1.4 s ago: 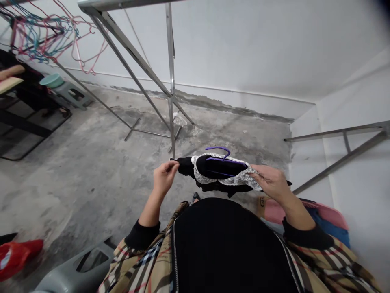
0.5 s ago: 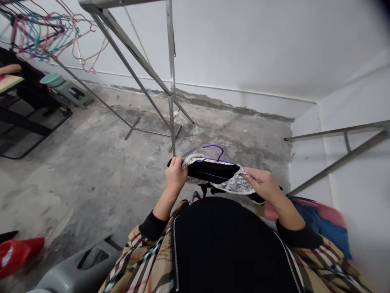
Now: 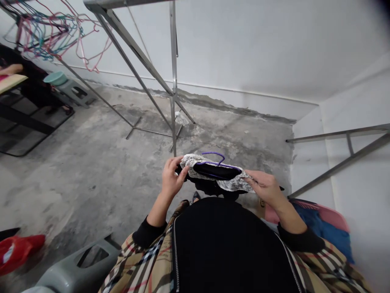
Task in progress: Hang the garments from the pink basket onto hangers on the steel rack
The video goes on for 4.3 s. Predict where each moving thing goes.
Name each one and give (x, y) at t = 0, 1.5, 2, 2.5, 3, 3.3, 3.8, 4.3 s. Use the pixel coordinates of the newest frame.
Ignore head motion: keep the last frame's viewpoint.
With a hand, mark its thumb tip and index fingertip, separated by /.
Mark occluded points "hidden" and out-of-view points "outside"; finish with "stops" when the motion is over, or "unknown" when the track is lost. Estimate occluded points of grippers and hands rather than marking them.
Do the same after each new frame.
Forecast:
black dress with white lace collar: (217, 177) (212, 178) (207, 175) (201, 174) (207, 172) (223, 170) (212, 134) (184, 113)
purple hanger: (217, 164) (197, 157) (191, 158) (185, 162) (194, 158) (219, 138) (199, 52) (153, 27)
left hand: (187, 167)/(183, 157) (216, 173)/(221, 171) (216, 170)/(218, 169) (222, 176)/(221, 172) (227, 178)/(227, 173) (192, 160)/(186, 151) (199, 170)/(195, 160) (178, 171)/(179, 165)
right hand: (246, 178)/(240, 173) (249, 177)/(245, 175) (244, 177)/(242, 175) (241, 177)/(240, 176) (249, 176)/(247, 173) (266, 169)/(265, 167) (263, 111)/(253, 104) (178, 82)/(175, 67)

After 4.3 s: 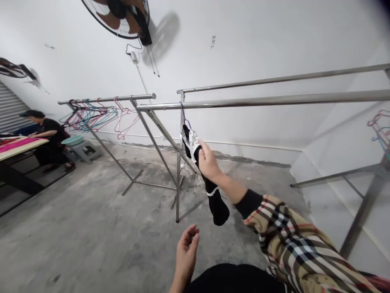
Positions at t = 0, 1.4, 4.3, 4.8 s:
black dress with white lace collar: (204, 171) (195, 154) stops
purple hanger: (186, 122) hidden (179, 116) (179, 116)
blue dress: outside outside (298, 237) (320, 247)
left hand: (197, 233)/(195, 226) (325, 270)/(304, 258) (287, 272)/(261, 238) (293, 236)/(284, 217)
right hand: (200, 149)/(197, 140) outside unknown

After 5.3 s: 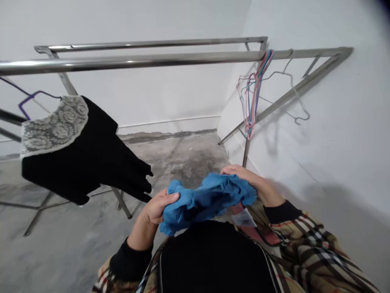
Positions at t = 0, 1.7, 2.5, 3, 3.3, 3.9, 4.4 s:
blue dress: (207, 199) (193, 193) (195, 192) (207, 198) (205, 192) (202, 198) (190, 202)
pink hanger: hidden (246, 141) (217, 198) (232, 184) (222, 175) (216, 184) (222, 189)
left hand: (180, 194)/(184, 195) (183, 175)/(185, 176) (200, 182)/(202, 184) (200, 190)/(194, 195) (197, 183)/(191, 188) (187, 192)/(186, 190) (191, 198)/(191, 196)
right hand: (223, 170)/(223, 175) (245, 180)/(244, 176) (221, 195)/(217, 199) (225, 181)/(221, 188) (236, 191)/(234, 191) (231, 176)/(226, 181) (205, 201)/(201, 193)

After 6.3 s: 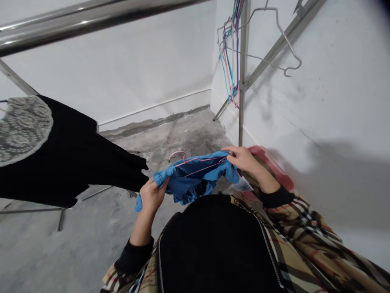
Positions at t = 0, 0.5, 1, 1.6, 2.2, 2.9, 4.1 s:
blue dress: (192, 177) (195, 175) (196, 174) (213, 169) (210, 167) (202, 166) (145, 177)
pink hanger: (189, 164) (192, 163) (189, 160) (209, 146) (210, 139) (198, 137) (48, 133)
left hand: (166, 178)/(166, 177) (173, 178)/(174, 175) (159, 169)/(162, 169) (154, 171)/(147, 162) (144, 165)/(134, 157) (154, 149)/(158, 145) (79, 142)/(88, 137)
right hand: (229, 155)/(221, 150) (223, 159)/(218, 156) (223, 163)/(218, 163) (239, 153)/(237, 152) (240, 150)/(237, 147) (221, 148)/(227, 154) (184, 169)/(180, 161)

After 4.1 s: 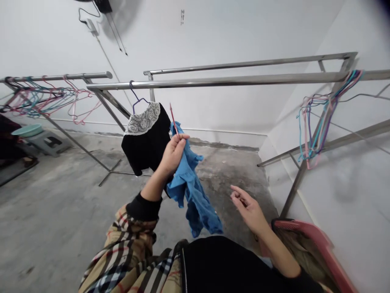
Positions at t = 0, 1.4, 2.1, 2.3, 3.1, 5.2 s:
blue dress: (190, 183) (169, 142) stops
pink hanger: (176, 129) hidden hidden hidden hidden (173, 99)
khaki garment: (302, 252) (302, 252) (351, 234) (345, 233) outside (243, 213)
white hanger: (366, 118) (366, 118) (366, 118) (366, 118) (366, 118) outside
left hand: (186, 140)/(188, 139) (219, 185)/(218, 175) (240, 224)/(240, 221) (237, 229)/(237, 226) (302, 216)/(297, 212) (219, 182)/(218, 182)
right hand: (234, 197)/(230, 188) (282, 260)/(280, 253) (295, 243)/(292, 238) (293, 244)/(291, 239) (371, 239)/(385, 252) outside

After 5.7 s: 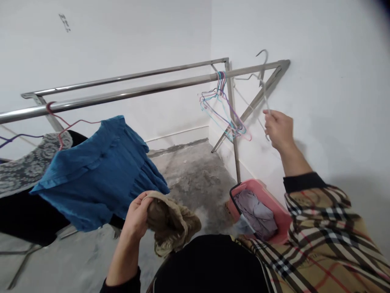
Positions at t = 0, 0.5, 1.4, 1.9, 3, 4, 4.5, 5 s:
khaki garment: (172, 224) (168, 212) (184, 208) (180, 208) (183, 209) (181, 212) (180, 214) (179, 210)
white hanger: (259, 94) (241, 130) (207, 199) (199, 186) (181, 195) (180, 201) (181, 203) (163, 193)
left hand: (157, 195)/(157, 195) (155, 185)/(156, 185) (176, 203)/(182, 190) (162, 201)/(173, 191) (152, 210)/(154, 207) (149, 217)/(149, 214) (149, 219)/(151, 217) (147, 213)/(148, 210)

